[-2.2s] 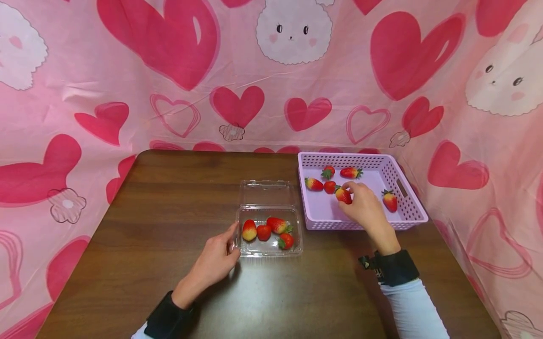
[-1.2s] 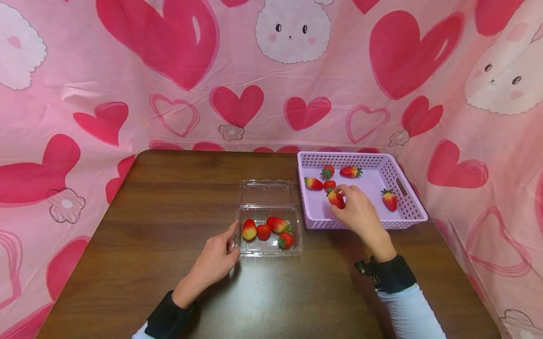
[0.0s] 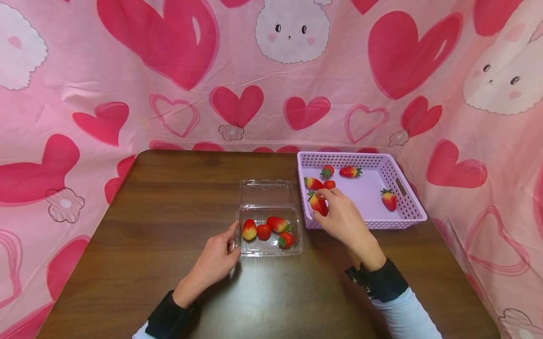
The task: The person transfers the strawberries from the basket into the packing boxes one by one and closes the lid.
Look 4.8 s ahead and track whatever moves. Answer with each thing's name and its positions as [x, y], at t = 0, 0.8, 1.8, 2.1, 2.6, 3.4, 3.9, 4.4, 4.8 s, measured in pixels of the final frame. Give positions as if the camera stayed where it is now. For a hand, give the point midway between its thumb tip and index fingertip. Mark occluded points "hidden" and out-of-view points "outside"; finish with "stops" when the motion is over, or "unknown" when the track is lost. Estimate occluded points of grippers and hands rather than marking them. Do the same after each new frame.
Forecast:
large red and yellow strawberry: [318, 203] [305, 213] [278, 235] [274, 236] [269, 239] stops
right hand: [316, 206] [300, 217] [272, 239] [269, 241] [265, 244] [268, 245] [267, 245] [268, 238] [269, 234]

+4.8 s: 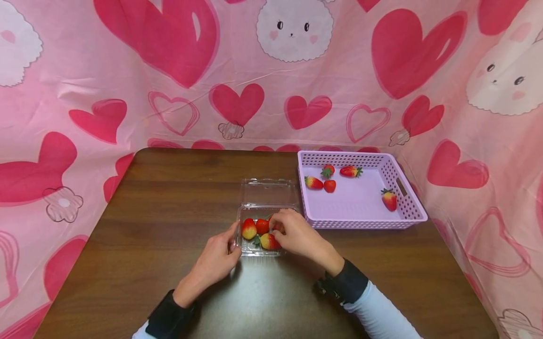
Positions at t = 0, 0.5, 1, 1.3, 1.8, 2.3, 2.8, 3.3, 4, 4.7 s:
right hand: [270, 235] [275, 227] [292, 207] [301, 200] [311, 193] stops

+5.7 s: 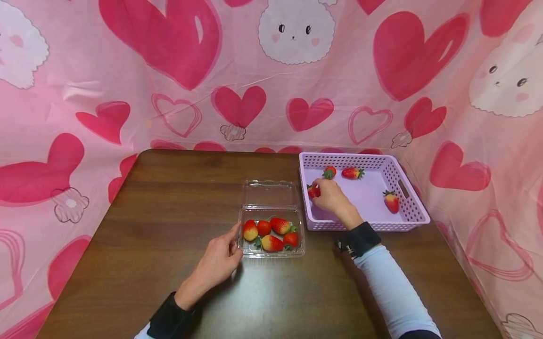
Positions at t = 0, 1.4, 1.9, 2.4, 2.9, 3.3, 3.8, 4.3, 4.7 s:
long red and yellow strawberry: [314, 191] [320, 190] [322, 190] [320, 192] [315, 194] [312, 196] [307, 200] [300, 207] [295, 212]
right hand: [315, 194] [320, 193] [321, 192] [320, 193] [315, 196] [310, 199] [304, 203] [297, 211] [292, 217]

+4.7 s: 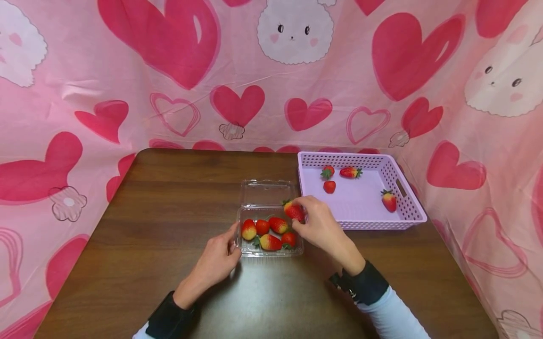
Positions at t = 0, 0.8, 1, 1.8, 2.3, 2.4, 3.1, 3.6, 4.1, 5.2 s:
long red and yellow strawberry: [294, 211] [280, 227] [279, 230] [276, 233] [274, 237] stops
right hand: [291, 216] [276, 233] [274, 236] [273, 238] [271, 239] [272, 238] [279, 228] [289, 215] [310, 197] [329, 188]

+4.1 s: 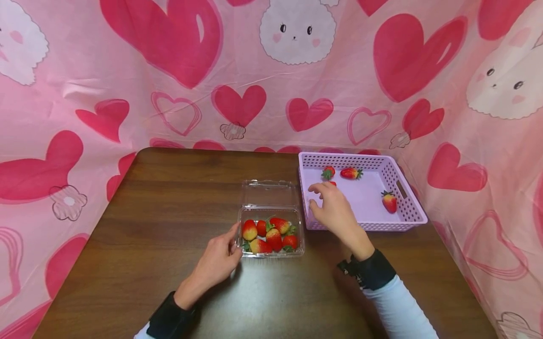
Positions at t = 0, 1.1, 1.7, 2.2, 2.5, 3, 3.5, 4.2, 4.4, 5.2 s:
small red strawberry: [333, 184] [333, 184] [333, 184] [329, 188] [329, 188] [329, 190] stops
right hand: [311, 197] [329, 189] [332, 189] [329, 189] [328, 188] [330, 191] [330, 195] [330, 200] [330, 199] [327, 196]

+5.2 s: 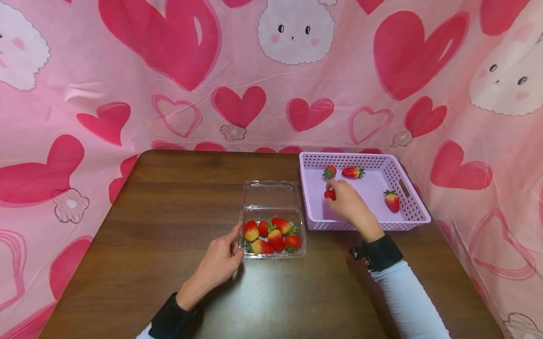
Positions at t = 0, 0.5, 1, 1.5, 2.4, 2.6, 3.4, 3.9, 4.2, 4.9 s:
small red strawberry: [329, 194] [327, 195] [325, 196] [322, 199] [305, 206] [302, 208] [286, 216] [272, 227] [265, 235] [257, 240]
right hand: [328, 196] [326, 196] [322, 198] [318, 200] [300, 209] [296, 211] [279, 219] [265, 231] [257, 239] [250, 243]

